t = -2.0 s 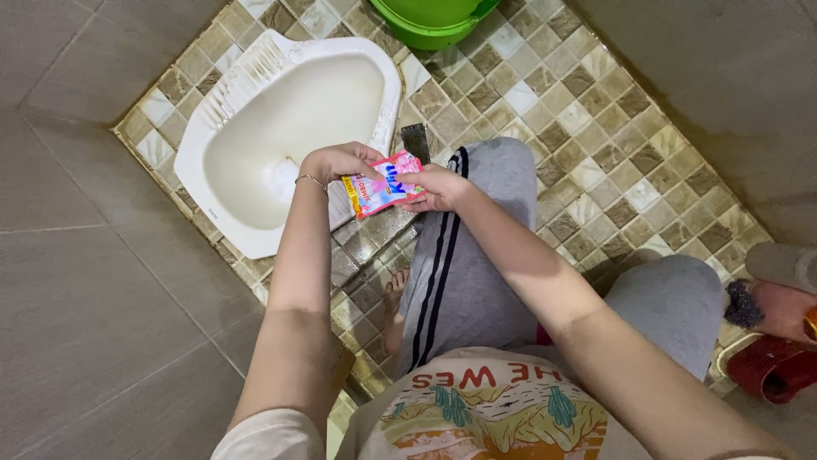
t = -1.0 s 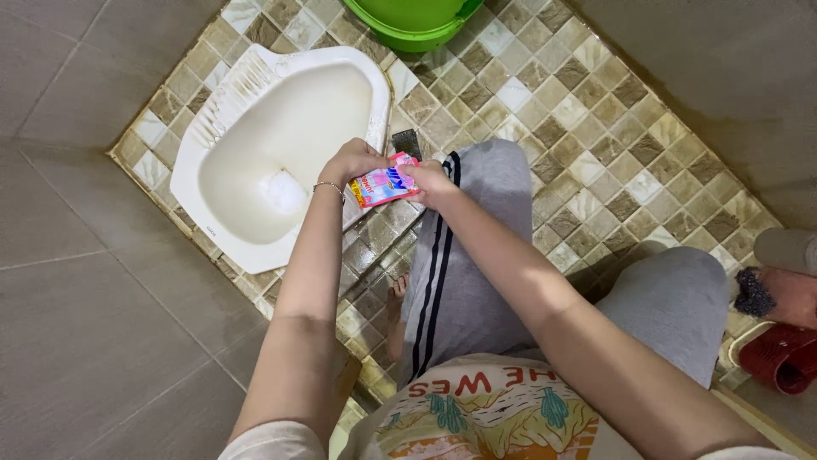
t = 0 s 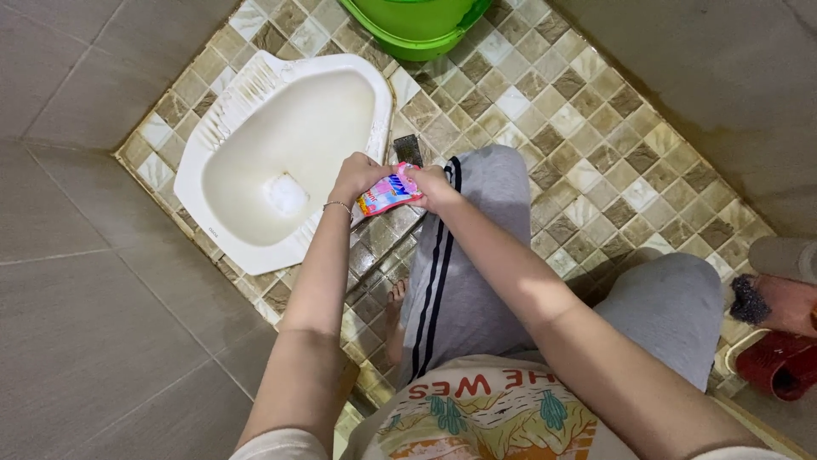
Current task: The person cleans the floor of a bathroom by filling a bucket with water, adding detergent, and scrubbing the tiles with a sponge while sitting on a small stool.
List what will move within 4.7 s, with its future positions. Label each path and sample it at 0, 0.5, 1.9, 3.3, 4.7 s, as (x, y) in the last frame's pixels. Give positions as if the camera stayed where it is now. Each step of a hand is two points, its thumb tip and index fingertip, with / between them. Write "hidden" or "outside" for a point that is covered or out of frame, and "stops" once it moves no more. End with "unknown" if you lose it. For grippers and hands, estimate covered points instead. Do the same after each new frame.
pink detergent sachet: (389, 192) (389, 190) (338, 241) (324, 234) (324, 234)
small dark scrub brush: (407, 149) (407, 149) (399, 159) (695, 140) (515, 64)
left hand: (395, 171)/(386, 176) (393, 172)/(383, 179) (316, 238)/(311, 232) (413, 192)/(400, 162) (471, 79)/(463, 80)
right hand: (401, 168)/(408, 174) (402, 156)/(408, 169) (395, 183)/(425, 141) (728, 165)/(764, 171) (507, 66)/(514, 53)

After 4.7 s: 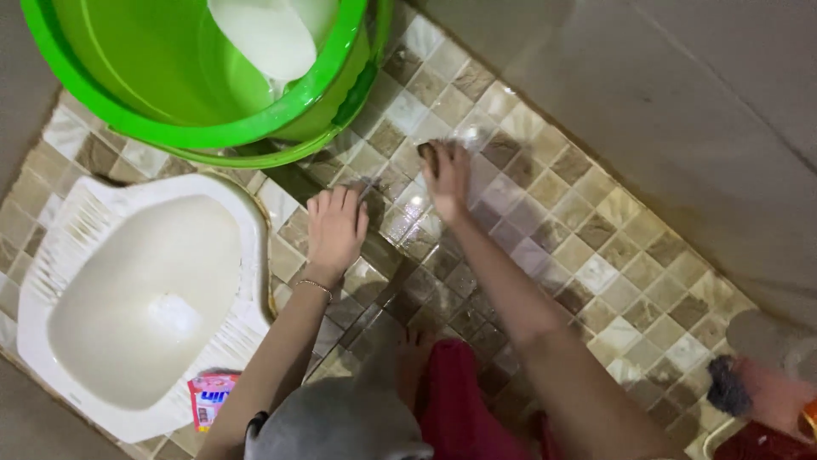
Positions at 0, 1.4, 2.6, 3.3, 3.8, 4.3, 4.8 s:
small dark scrub brush: (433, 156) (424, 208) (518, 186) (562, 157) (540, 188) (455, 174) (487, 232)
left hand: (367, 206)/(358, 204) (371, 205)/(362, 197) (373, 211)/(362, 205) stops
right hand: (422, 160)/(430, 142) (395, 218)/(408, 212) (501, 186)/(509, 197) (551, 156)/(554, 151) (525, 189)/(535, 179) (436, 181)/(447, 176) (467, 240)/(476, 228)

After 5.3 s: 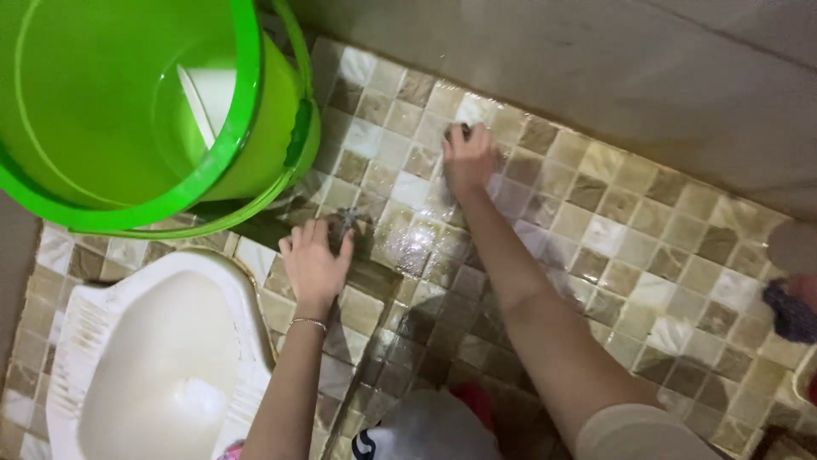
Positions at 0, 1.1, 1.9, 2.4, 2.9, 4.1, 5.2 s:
small dark scrub brush: (461, 135) (515, 130) (480, 213) (446, 120) (426, 108) (445, 171) (590, 182)
left hand: (351, 236)/(331, 234) (356, 228)/(335, 225) (352, 232)/(333, 227) (355, 232)/(332, 229) (348, 229)/(327, 228) (348, 223)/(331, 224) (369, 235)/(356, 217)
right hand: (445, 141)/(457, 130) (504, 138)/(508, 146) (467, 219)/(472, 223) (434, 113)/(436, 122) (419, 101)/(414, 110) (436, 175)/(444, 180) (580, 174)/(578, 179)

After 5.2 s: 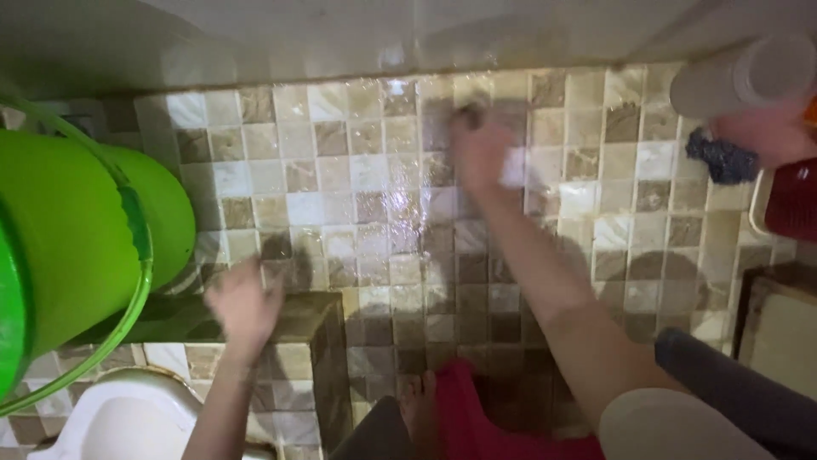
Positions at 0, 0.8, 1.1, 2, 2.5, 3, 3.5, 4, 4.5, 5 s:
small dark scrub brush: (468, 120) (463, 167) (492, 98) (388, 98) (374, 100) (574, 96) (550, 84) (468, 121) (479, 125) (577, 100)
left hand: (281, 275)/(261, 262) (441, 224)/(381, 173) (437, 220)/(374, 173) (432, 220)/(381, 168) (412, 228)/(381, 172) (443, 216)/(379, 172) (440, 216)/(377, 172) (445, 214)/(387, 169) (440, 216)/(385, 172) (439, 215)/(376, 174)
right hand: (454, 117)/(458, 122) (440, 172)/(455, 174) (476, 100)/(476, 106) (381, 86)/(402, 81) (354, 101)/(372, 103) (582, 88)/(578, 101) (562, 92)/(563, 97) (449, 124)/(465, 112) (464, 129)/(476, 140) (563, 97)/(574, 92)

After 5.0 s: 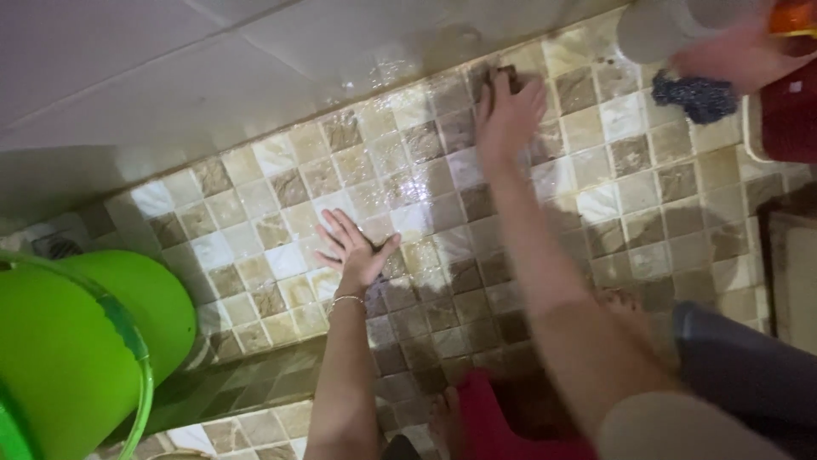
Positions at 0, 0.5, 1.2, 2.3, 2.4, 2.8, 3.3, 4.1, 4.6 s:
small dark scrub brush: (506, 83) (475, 101) (416, 119) (315, 299) (290, 238) (294, 320) (307, 320) (210, 250) (191, 281)
left hand: (403, 235)/(332, 210) (383, 233)/(335, 206) (296, 307)/(278, 268) (260, 361)/(243, 343) (257, 363)/(241, 343) (241, 383)/(196, 359) (246, 383)/(199, 355) (255, 373)/(221, 349) (254, 376)/(227, 351)
right hand: (490, 84)/(500, 75) (457, 105)/(478, 95) (399, 127)/(402, 121) (313, 298)/(313, 280) (285, 252)/(290, 228) (285, 337)/(289, 323) (312, 342)/(311, 312) (206, 255)/(209, 260) (195, 294)/(189, 297)

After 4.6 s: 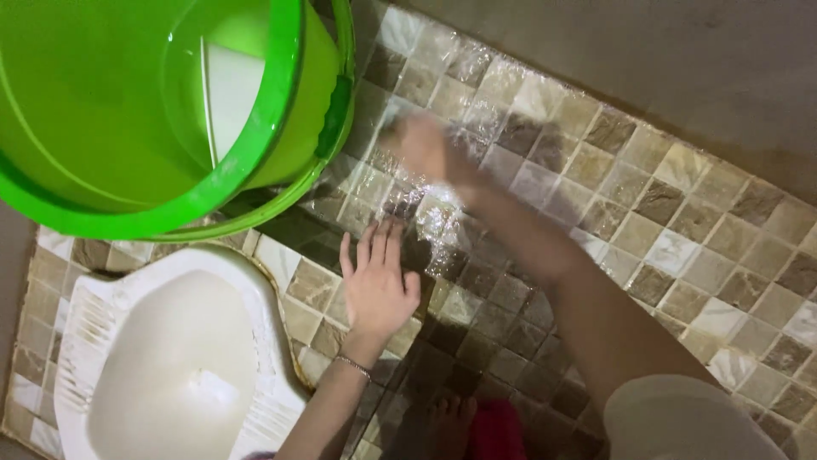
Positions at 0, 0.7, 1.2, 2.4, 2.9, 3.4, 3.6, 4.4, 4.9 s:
small dark scrub brush: (398, 135) (467, 65) (503, 86) (568, 141) (581, 139) (493, 208) (564, 148) (625, 197) (642, 148)
left hand: (411, 267)/(397, 224) (408, 277)/(402, 232) (407, 277)/(400, 234) (416, 272)/(401, 243) (405, 276)/(401, 239) (407, 269)/(398, 239) (409, 272)/(397, 242) (518, 264)/(525, 204) (570, 266)/(562, 189)
right hand: (391, 148)/(381, 146) (454, 77)/(478, 57) (490, 98)/(510, 84) (559, 149)/(546, 159) (564, 144)/(565, 126) (477, 220)/(473, 202) (550, 154)/(544, 138) (604, 213)/(603, 184) (700, 180)/(707, 180)

